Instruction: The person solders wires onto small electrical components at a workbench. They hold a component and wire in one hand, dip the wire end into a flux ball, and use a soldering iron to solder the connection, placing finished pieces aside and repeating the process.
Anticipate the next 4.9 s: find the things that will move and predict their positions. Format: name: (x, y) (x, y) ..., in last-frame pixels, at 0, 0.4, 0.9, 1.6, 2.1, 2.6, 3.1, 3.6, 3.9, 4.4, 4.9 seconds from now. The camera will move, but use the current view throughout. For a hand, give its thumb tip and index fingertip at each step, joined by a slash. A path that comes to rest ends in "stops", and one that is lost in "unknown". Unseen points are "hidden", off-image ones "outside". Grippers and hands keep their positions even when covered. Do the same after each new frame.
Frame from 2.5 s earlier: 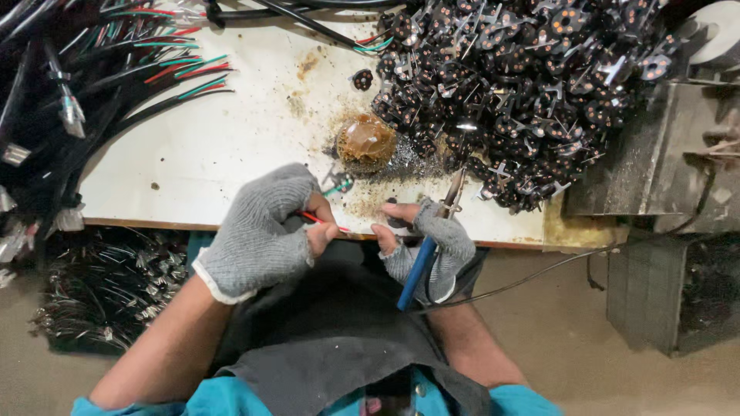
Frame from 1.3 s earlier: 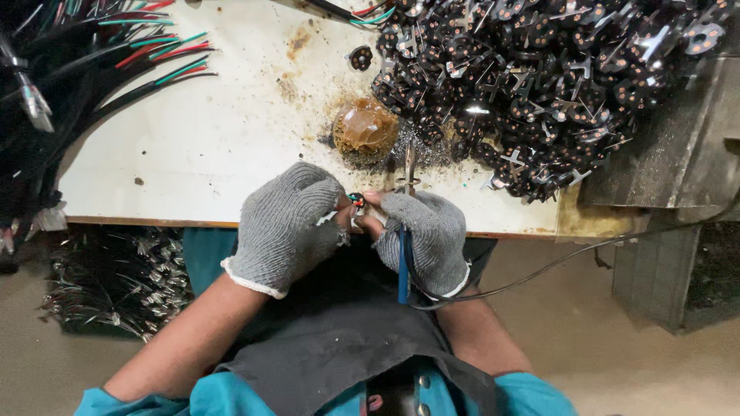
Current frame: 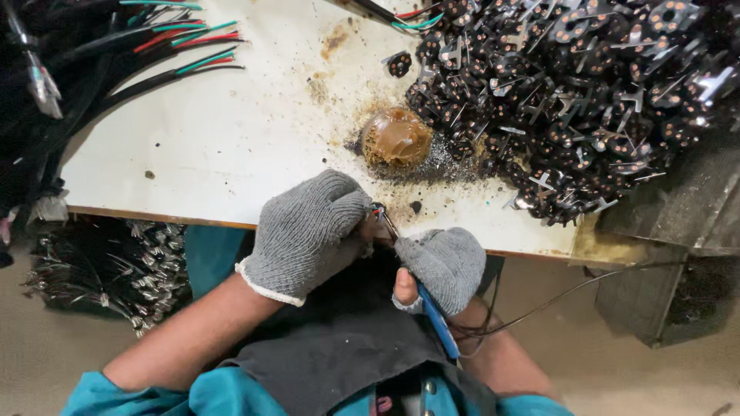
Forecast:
blue-handled soldering iron: (419, 285) (417, 289) (430, 284) (417, 287) (475, 279) (507, 205) (479, 266) (443, 294) (441, 292) (454, 278) (441, 256)
small round black component: hidden hidden hidden hidden hidden (474, 168) (421, 225) stops
right hand: (401, 268)/(401, 243) (398, 274)/(395, 247) (407, 268)/(409, 246) (400, 268)/(398, 250) (445, 282)/(460, 240) (467, 170)/(503, 171) (429, 244)/(445, 242) (419, 279)/(420, 258) (416, 276)/(415, 254) (426, 273)/(434, 243) (401, 230)/(425, 223)

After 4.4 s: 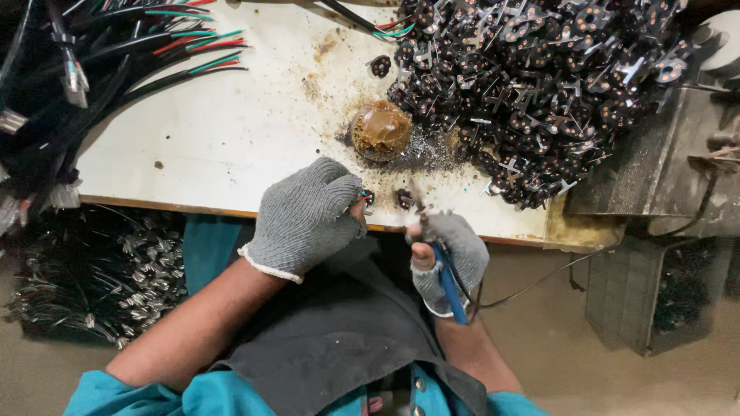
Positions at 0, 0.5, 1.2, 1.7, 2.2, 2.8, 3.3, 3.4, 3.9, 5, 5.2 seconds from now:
blue-handled soldering iron: (438, 252) (425, 231) (408, 233) (431, 226) (426, 224) (433, 212) (480, 241) (486, 253) (448, 272) (447, 279) (444, 277)
black cable with round component attached: (362, 200) (363, 199) (364, 199) (313, 237) outside hidden hidden hidden hidden hidden hidden
black cable with red and green wires: hidden hidden hidden hidden hidden (36, 59) (356, 245) (362, 252) (363, 263) (349, 265) (355, 259)
small round black component: (405, 199) (405, 199) (399, 188) (405, 186) (405, 190) (391, 194) stops
left hand: (359, 204)/(354, 197) (358, 201)/(355, 193) (361, 204)/(358, 193) (296, 255)/(297, 237) (546, 40)/(513, 23) (72, 116)/(18, 77) (316, 259)/(312, 254) (329, 268)/(325, 263) (375, 280)/(366, 261) (367, 280)/(356, 262) (369, 276)/(361, 256)
right hand: (412, 245)/(418, 223) (388, 210)/(409, 200) (401, 214)/(390, 198) (405, 202)/(408, 196) (417, 205)/(415, 200) (386, 206)/(407, 195) (422, 238)/(447, 219) (420, 243)/(431, 229) (382, 262)/(391, 254) (386, 275)/(391, 265) (382, 266)/(388, 259)

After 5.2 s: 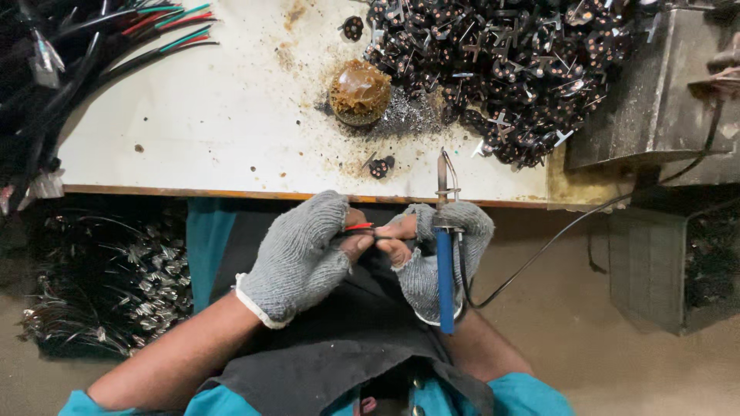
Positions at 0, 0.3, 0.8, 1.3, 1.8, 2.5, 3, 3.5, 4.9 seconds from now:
blue-handled soldering iron: (444, 240) (447, 240) (444, 227) (430, 178) (425, 181) (418, 185) (425, 203) (423, 229) (413, 234)
black cable with red and green wires: (349, 230) (347, 232) (350, 239) (282, 97) (289, 91) (318, 180) (349, 188) (353, 191) (359, 196)
small round black component: (378, 168) (378, 168) (378, 168) (378, 167) (378, 166) (364, 171) (363, 175) stops
left hand: (364, 244)/(354, 225) (366, 247)/(356, 229) (365, 237)/(353, 226) (314, 106)/(301, 101) (321, 99)/(304, 94) (337, 185)/(335, 178) (355, 191)/(349, 184) (357, 198)/(348, 185) (361, 213)/(352, 187)
right hand: (378, 236)/(385, 228) (378, 241)/(389, 233) (384, 227)/(418, 205) (386, 164)/(402, 158) (378, 175)/(393, 157) (367, 196)/(395, 170) (395, 218)/(412, 178) (397, 218)/(399, 205) (389, 225)/(386, 210)

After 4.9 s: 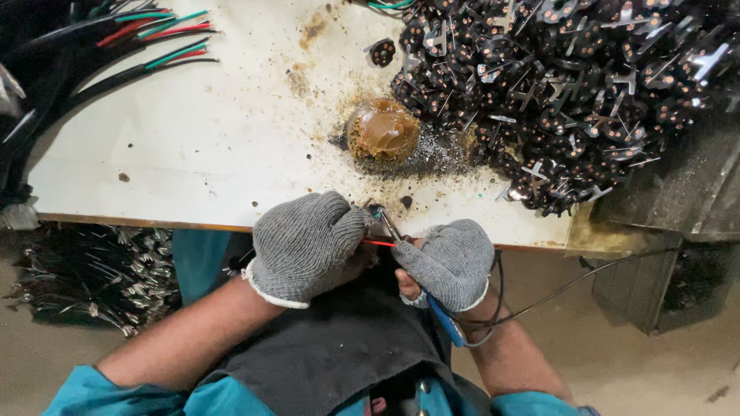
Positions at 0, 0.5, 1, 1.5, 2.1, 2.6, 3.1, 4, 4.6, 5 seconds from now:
blue-handled soldering iron: (421, 281) (433, 277) (431, 281) (424, 285) (441, 280) (446, 286) (446, 270) (449, 267) (472, 261) (461, 250)
black cable with red and green wires: (368, 238) (368, 236) (368, 235) (368, 235) (368, 234) (366, 233) (366, 231) (366, 225) (359, 224) (357, 231)
left hand: (368, 254)/(361, 230) (370, 247)/(360, 226) (369, 250)/(357, 229) (369, 250)/(356, 229) (371, 245)/(355, 229) (370, 247)/(355, 230) (373, 247)/(360, 228) (370, 234)/(361, 218) (372, 236)/(364, 211) (371, 242)/(367, 235)
right hand: (396, 266)/(395, 253) (407, 270)/(411, 246) (404, 271)/(405, 248) (399, 273)/(398, 252) (415, 268)/(418, 247) (422, 273)/(424, 252) (412, 251)/(417, 231) (420, 250)/(428, 223) (441, 262)/(447, 223) (394, 252)/(441, 227)

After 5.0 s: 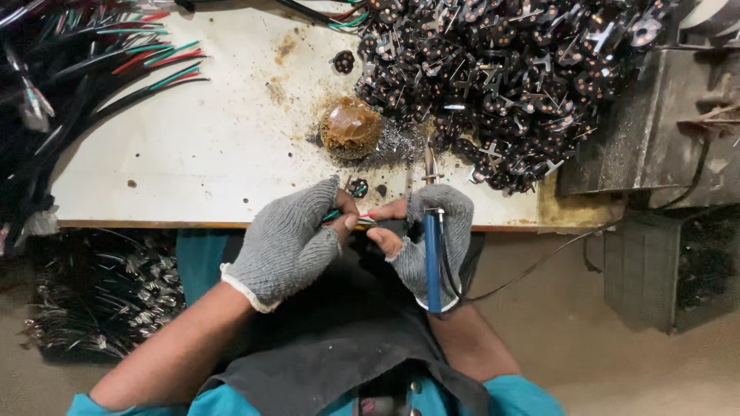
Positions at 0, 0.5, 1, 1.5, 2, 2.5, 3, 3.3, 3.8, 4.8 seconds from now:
blue-handled soldering iron: (431, 225) (430, 224) (450, 218) (434, 207) (430, 205) (427, 212) (430, 228) (390, 225) stops
black cable with red and green wires: (336, 216) (336, 219) (287, 162) (285, 132) (288, 130) (270, 166) (334, 241) (335, 219) (327, 211) (335, 208)
small round black component: (358, 187) (350, 176) (287, 113) (290, 89) (296, 84) (291, 116) (374, 217) (347, 211) (346, 203) (348, 204)
left hand: (349, 223)/(346, 220) (353, 232)/(348, 223) (321, 173)/(303, 177) (317, 140)/(299, 133) (316, 136)/(301, 129) (304, 175)/(289, 172) (352, 264)/(344, 258) (336, 236)/(330, 224) (335, 220)/(326, 207) (340, 211)/(330, 205)
right hand: (372, 234)/(412, 207) (369, 230)/(407, 206) (394, 203)/(422, 200) (387, 193)/(422, 182) (382, 191)/(414, 181) (374, 196)/(397, 192) (366, 226)/(379, 204) (357, 221)/(355, 201) (345, 226)/(357, 193) (351, 217)/(361, 205)

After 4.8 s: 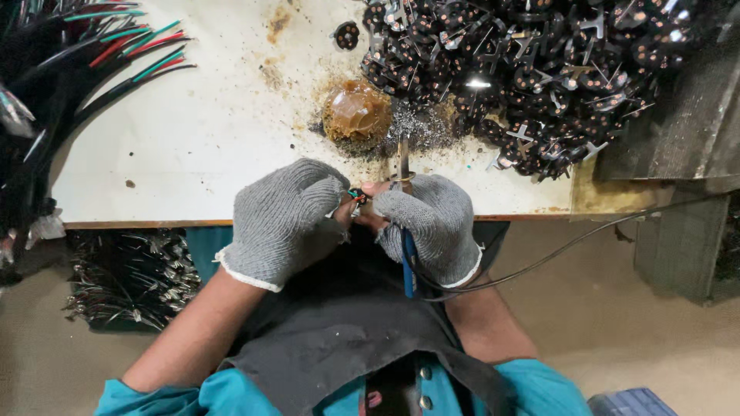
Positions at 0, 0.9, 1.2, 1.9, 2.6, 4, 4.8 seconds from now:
blue-handled soldering iron: (407, 222) (418, 263) (418, 270) (427, 262) (414, 269) (487, 214) (418, 235)
right hand: (362, 210)/(373, 199) (397, 252)/(392, 236) (400, 258)/(390, 239) (403, 248)/(397, 230) (389, 258)/(387, 253) (465, 220)/(485, 184) (388, 206)/(398, 194)

